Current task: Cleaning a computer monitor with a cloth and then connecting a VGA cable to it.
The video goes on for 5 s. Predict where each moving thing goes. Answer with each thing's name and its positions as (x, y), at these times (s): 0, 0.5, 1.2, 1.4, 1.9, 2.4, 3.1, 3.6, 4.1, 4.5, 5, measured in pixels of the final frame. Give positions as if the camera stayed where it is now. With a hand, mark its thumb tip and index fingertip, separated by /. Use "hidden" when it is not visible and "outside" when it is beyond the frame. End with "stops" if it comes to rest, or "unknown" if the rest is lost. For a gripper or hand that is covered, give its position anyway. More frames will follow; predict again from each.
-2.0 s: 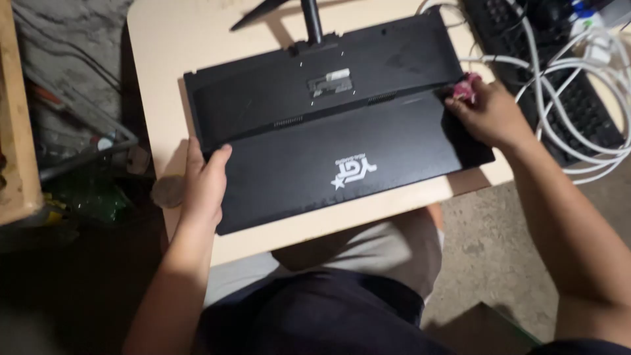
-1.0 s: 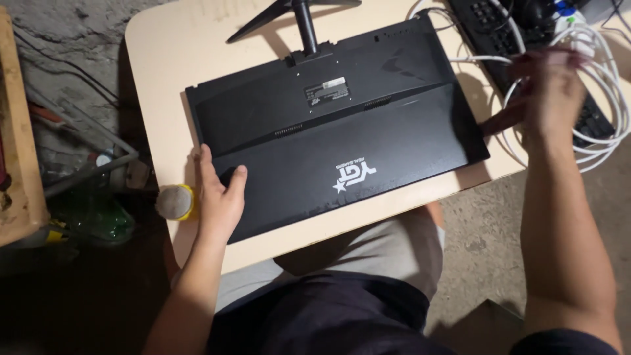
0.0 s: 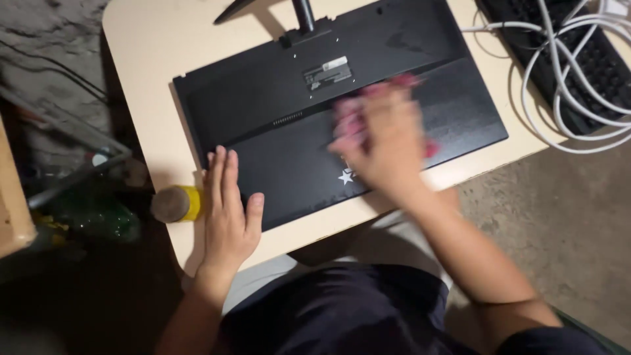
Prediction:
pink patterned cloth: (373, 116) (463, 89) (462, 97) (270, 141) (248, 165) (246, 163) (231, 173) (221, 190) outside (236, 25) (155, 32)
small yellow container with gray lid: (177, 204) (177, 204) (177, 204) (170, 188) (156, 156) (136, 98) (105, 12) stops
left hand: (260, 194)/(231, 154) (248, 218)/(217, 164) (262, 208)/(246, 175) (220, 168)/(217, 145) (173, 150)/(134, 122) unknown
right hand: (335, 148)/(363, 98) (448, 94)/(444, 76) (430, 115)/(453, 89) (259, 181)/(256, 144) (254, 212)/(230, 165) (251, 212)/(229, 164) (217, 212)/(204, 169) (201, 230)/(181, 202) outside (233, 82)/(208, 32) (141, 67)/(139, 37)

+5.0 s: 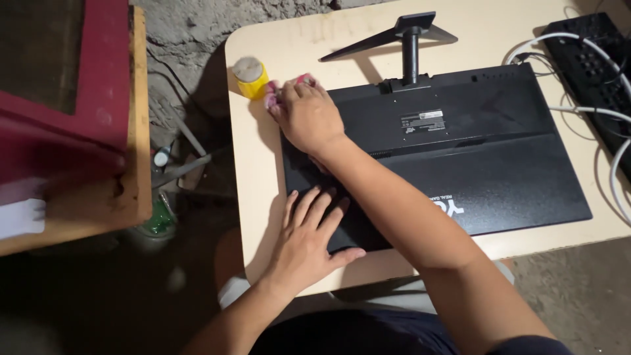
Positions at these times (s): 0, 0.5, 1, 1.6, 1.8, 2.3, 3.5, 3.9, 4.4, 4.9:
pink patterned cloth: (291, 94) (361, 94) (348, 123) (397, 100) (386, 93) (377, 103) (546, 148) (533, 157) (545, 184) (382, 185)
left hand: (362, 252)/(343, 203) (361, 248)/(342, 198) (356, 250)/(340, 199) (356, 250)/(341, 200) (355, 247)/(339, 197) (365, 164)/(324, 88) (362, 158)/(333, 97) (359, 158)/(333, 98) (356, 158)/(328, 101) (362, 182)/(358, 173)
right hand: (271, 114)/(277, 94) (349, 102)/(352, 82) (355, 156)/(349, 127) (400, 123)/(400, 94) (370, 116)/(366, 84) (377, 133)/(370, 103) (535, 160)/(549, 131) (526, 147)/(538, 133) (529, 182)/(546, 159) (399, 200)/(397, 160)

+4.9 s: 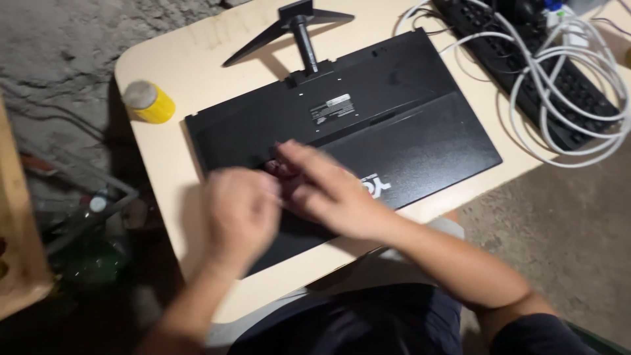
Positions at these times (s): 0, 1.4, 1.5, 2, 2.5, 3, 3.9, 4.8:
pink patterned cloth: (288, 179) (227, 232) (223, 208) (238, 91) (192, 84) (346, 102) (374, 0) (311, 9)
left hand: (273, 180)/(267, 171) (233, 254)/(214, 228) (213, 201)/(197, 174) (256, 64)/(261, 58) (194, 66)/(185, 50) (290, 59)/(282, 38) (266, 68)/(264, 26) (277, 43)/(276, 33)
right hand: (310, 189)/(294, 148) (400, 95)/(415, 58) (399, 95)/(416, 57) (395, 102)/(416, 57) (395, 99)/(416, 55) (319, 74)/(306, 35) outside (293, 30)/outside

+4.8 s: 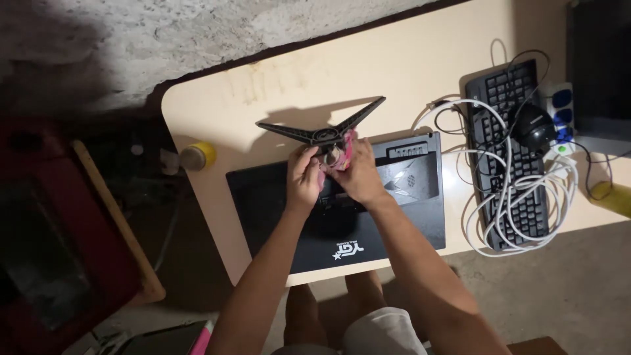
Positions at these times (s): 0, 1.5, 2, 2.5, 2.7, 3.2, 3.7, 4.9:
pink patterned cloth: (338, 158) (342, 124) (255, 135) (274, 151) (278, 151) (228, 188) (204, 225) (232, 229)
small yellow container with gray lid: (198, 156) (198, 156) (198, 156) (198, 156) (198, 156) (210, 150) (193, 111) (193, 111)
black monitor with stand: (337, 205) (337, 205) (337, 205) (337, 205) (337, 205) (337, 205) (337, 205) (336, 191)
left hand: (315, 160)/(316, 149) (347, 153)/(334, 150) (343, 155)/(332, 156) (336, 217)/(322, 190) (307, 252)/(294, 229) (220, 155)/(191, 127) (191, 195)/(178, 183) (271, 232)/(254, 230)
right hand: (324, 167)/(332, 143) (343, 141)/(337, 137) (257, 141)/(258, 128) (281, 165)/(279, 145) (274, 160)/(275, 138) (215, 212)/(205, 199) (200, 228)/(213, 202) (436, 211)/(443, 206)

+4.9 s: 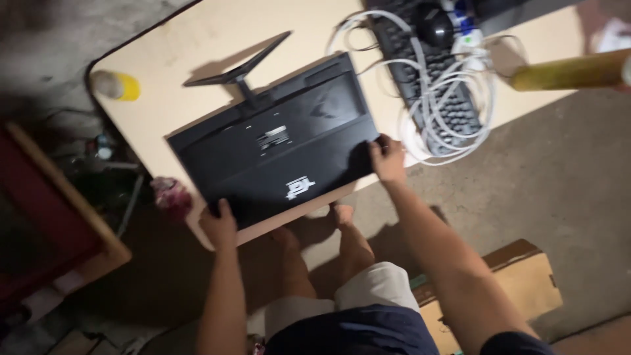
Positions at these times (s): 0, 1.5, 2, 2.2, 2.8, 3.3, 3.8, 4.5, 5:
black monitor with stand: (276, 146) (293, 164) stops
black keyboard: (424, 71) (424, 71) (418, 74) (421, 93) stops
coiled VGA cable with blue plugs: (470, 328) (470, 328) (470, 328) (470, 328) (470, 328) (470, 328) (503, 286) (498, 298) (485, 308)
black power cord: hidden hidden hidden hidden hidden outside (542, 329) (554, 332) outside
left hand: (224, 200)/(210, 204) (354, 54)/(328, 63) (350, 60)/(326, 57) (356, 61)/(346, 62) (416, 208)/(413, 196) (506, 315)/(501, 304) (530, 291)/(521, 270) (520, 313)/(522, 303) (526, 346)/(529, 333)
right hand: (375, 142)/(382, 137) (369, 79)/(369, 77) (380, 61)/(390, 49) (392, 81)/(402, 56) (476, 258)/(495, 244) outside/(518, 354) (490, 329)/(491, 324) (481, 330)/(488, 332) outside/(511, 349)

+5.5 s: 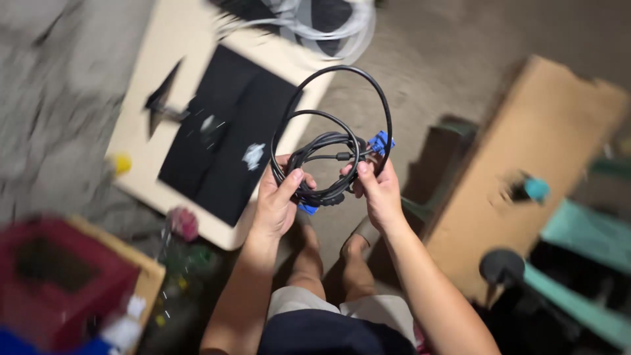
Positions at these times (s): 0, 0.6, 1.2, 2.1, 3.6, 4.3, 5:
coiled VGA cable with blue plugs: (328, 168) (176, 214) (190, 127) (195, 40) (183, 47) (101, 113) outside
black power cord: (345, 84) (74, 196) (83, 89) outside outside hidden hidden
left hand: (298, 173)/(298, 163) (126, 258)/(127, 249) (108, 167)/(122, 158) (135, 48)/(139, 41) (85, 51)/(108, 51) (1, 198)/(9, 199) outside
right hand: (364, 163)/(361, 154) (137, 213)/(142, 206) (150, 118)/(153, 109) outside outside outside outside

